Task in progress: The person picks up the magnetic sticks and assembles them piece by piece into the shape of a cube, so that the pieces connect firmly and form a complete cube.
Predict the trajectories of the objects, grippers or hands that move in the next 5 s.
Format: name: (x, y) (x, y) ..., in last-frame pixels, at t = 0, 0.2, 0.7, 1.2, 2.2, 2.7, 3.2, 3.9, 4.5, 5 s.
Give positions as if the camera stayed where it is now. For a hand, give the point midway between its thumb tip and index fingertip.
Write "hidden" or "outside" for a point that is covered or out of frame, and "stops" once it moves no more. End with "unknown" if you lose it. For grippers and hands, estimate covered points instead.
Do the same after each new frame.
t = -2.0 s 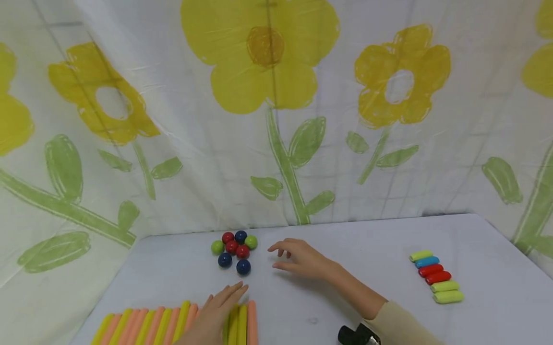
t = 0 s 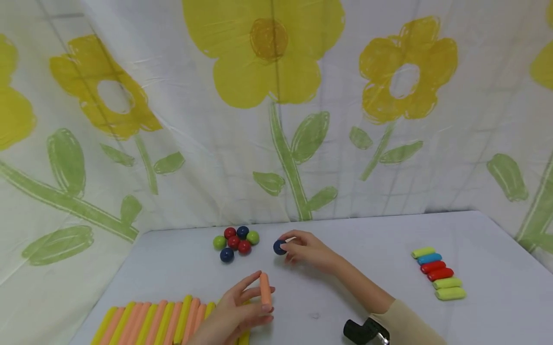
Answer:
dark blue magnetic ball: (280, 247) (286, 248) (304, 243) (317, 249) (341, 254) stops
pink magnetic stick: (265, 291) (268, 287) (281, 271) (291, 259) (317, 256) stops
dark blue magnetic ball: (226, 255) (226, 255) (226, 255) (226, 255) (226, 255) (226, 255) (228, 254) (233, 251) (270, 234) (294, 248)
left hand: (260, 285) (262, 275) (281, 265) (283, 257) (305, 257) (282, 245) (225, 241) (231, 247) (263, 233) (289, 245)
right hand: (277, 246) (283, 246) (301, 240) (315, 246) (337, 253) stops

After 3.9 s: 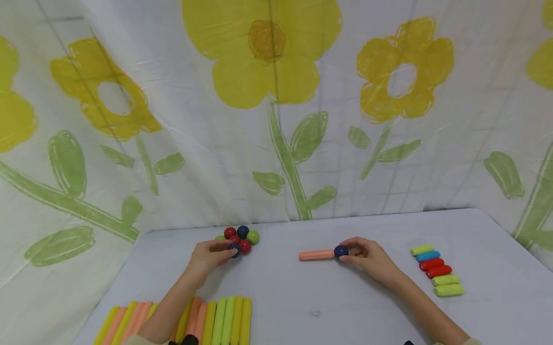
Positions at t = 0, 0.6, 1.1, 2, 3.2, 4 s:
dark blue magnetic ball: (233, 250) (270, 233) (294, 247) (296, 254) stops
left hand: (231, 247) (263, 232) (289, 244) (291, 252) (280, 247) (240, 239)

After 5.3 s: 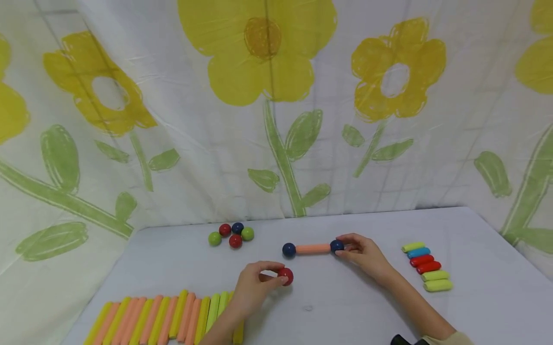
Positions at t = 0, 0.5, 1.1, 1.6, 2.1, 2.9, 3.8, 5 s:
red magnetic ball: (285, 276) (291, 291) (286, 293) (286, 293) (286, 293) (286, 293) (286, 293) (292, 301)
yellow magnetic stick: (239, 333) (239, 333) (239, 333) (239, 333) (239, 333) (239, 316) (276, 258) (289, 272)
left hand: (282, 273) (290, 287) (282, 286) (247, 280) (242, 308) (242, 312) (271, 246) (285, 264)

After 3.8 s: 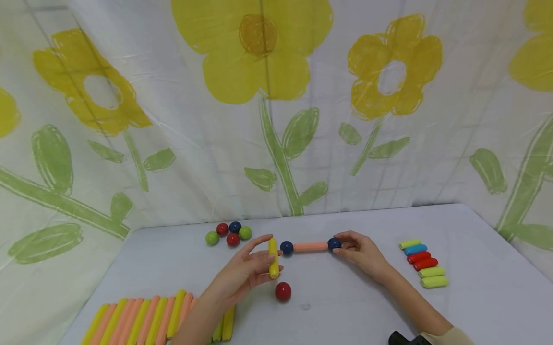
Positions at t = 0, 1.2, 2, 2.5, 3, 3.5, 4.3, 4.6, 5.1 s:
dark blue magnetic ball: (334, 245) (334, 245) (334, 246) (334, 245) (343, 250) (348, 282) stops
pink magnetic stick: (310, 247) (311, 247) (311, 247) (311, 247) (320, 243) (338, 258) stops
dark blue magnetic ball: (287, 248) (287, 248) (287, 248) (286, 248) (296, 235) (328, 237) (339, 237) (337, 237) (334, 238)
red magnetic ball: (283, 291) (290, 300) (289, 300) (291, 298) (280, 278) (284, 249) (293, 239) (291, 240) (287, 243)
yellow magnetic stick: (273, 258) (287, 271) (289, 271) (288, 271) (288, 256) (306, 243) (316, 239) (314, 239) (311, 241)
left hand: (269, 245) (282, 262) (285, 267) (287, 285) (278, 271) (277, 240) (289, 235) (287, 237) (271, 240)
right hand: (331, 245) (330, 244) (331, 245) (331, 244) (337, 249) (345, 281) stops

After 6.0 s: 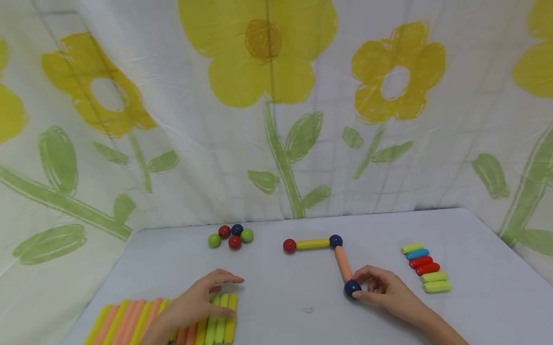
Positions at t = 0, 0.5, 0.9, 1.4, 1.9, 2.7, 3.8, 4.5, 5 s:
yellow magnetic stick: (231, 321) (231, 318) (233, 315) (256, 300) (259, 301) (292, 270) stops
left hand: (237, 295) (238, 314) (240, 313) (265, 290) (260, 287) (286, 260) (250, 235) (237, 242) (239, 244)

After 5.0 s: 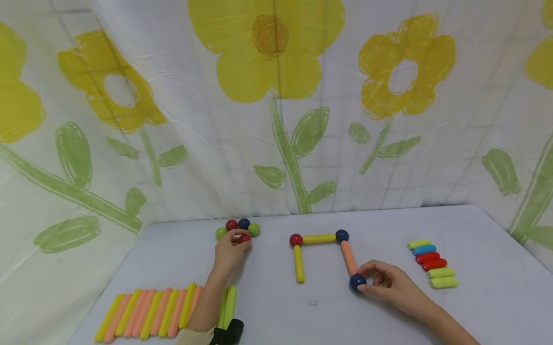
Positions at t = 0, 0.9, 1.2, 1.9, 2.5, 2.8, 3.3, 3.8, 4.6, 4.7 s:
red magnetic ball: (245, 240) (294, 291) (298, 293) (301, 286) stops
left hand: (245, 238) (295, 289) (299, 291) (300, 279) (299, 273) (299, 274) (299, 275) (280, 278) (232, 304) (232, 305)

